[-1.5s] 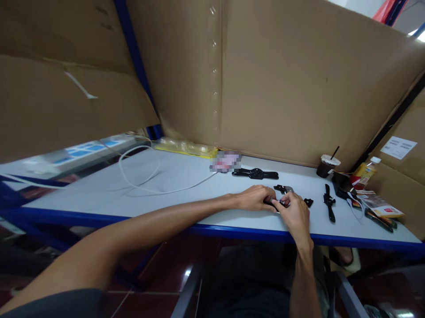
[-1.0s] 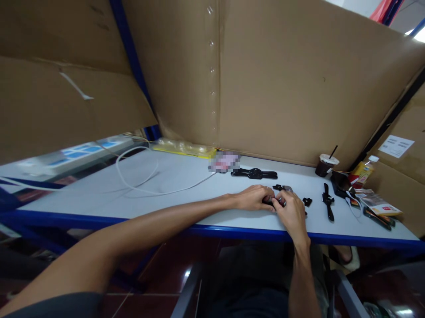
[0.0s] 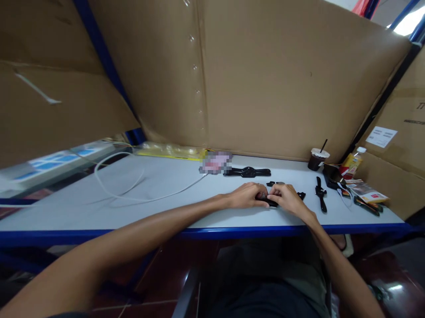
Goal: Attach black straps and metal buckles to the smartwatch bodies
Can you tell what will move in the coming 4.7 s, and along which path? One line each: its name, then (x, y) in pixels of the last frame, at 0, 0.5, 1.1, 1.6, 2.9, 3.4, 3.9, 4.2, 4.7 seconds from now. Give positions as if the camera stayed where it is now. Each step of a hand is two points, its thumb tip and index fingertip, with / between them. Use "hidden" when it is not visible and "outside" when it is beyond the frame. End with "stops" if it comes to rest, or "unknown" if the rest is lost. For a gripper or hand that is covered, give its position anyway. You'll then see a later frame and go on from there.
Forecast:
black smartwatch with straps: (272, 201) (281, 203) stops
left hand: (270, 207)/(262, 201) (281, 209)/(272, 202) (282, 207)/(274, 201) stops
right hand: (269, 197)/(270, 199) (281, 198)/(278, 200) (281, 195)/(279, 198) (279, 199)/(276, 199) (281, 193)/(280, 196) (279, 196)/(276, 197) (280, 195)/(278, 196) (282, 193)/(282, 196) (280, 191)/(278, 195)

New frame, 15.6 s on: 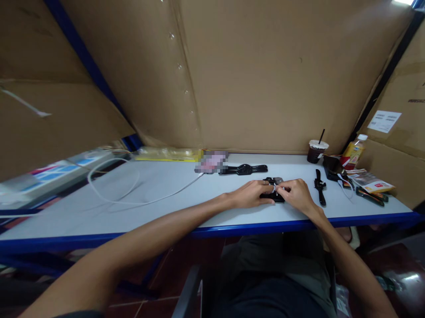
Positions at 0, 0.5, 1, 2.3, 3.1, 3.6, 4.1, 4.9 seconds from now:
black smartwatch with straps: (277, 197) (276, 197) (277, 196) (274, 198) (277, 198) (290, 180) (303, 172) (299, 175)
left hand: (274, 203)/(270, 198) (275, 202)/(268, 199) (271, 189)/(265, 195) (266, 191)/(259, 198) (268, 191)/(260, 198) (256, 168)/(257, 169) (243, 170)/(244, 167) (245, 174)/(247, 171)
right hand: (279, 187)/(275, 193) (279, 185)/(279, 193) (282, 187)/(280, 191) (276, 193)/(278, 193) (293, 201)/(289, 200) (301, 187)/(302, 188) (309, 181)/(311, 185) (305, 181)/(307, 183)

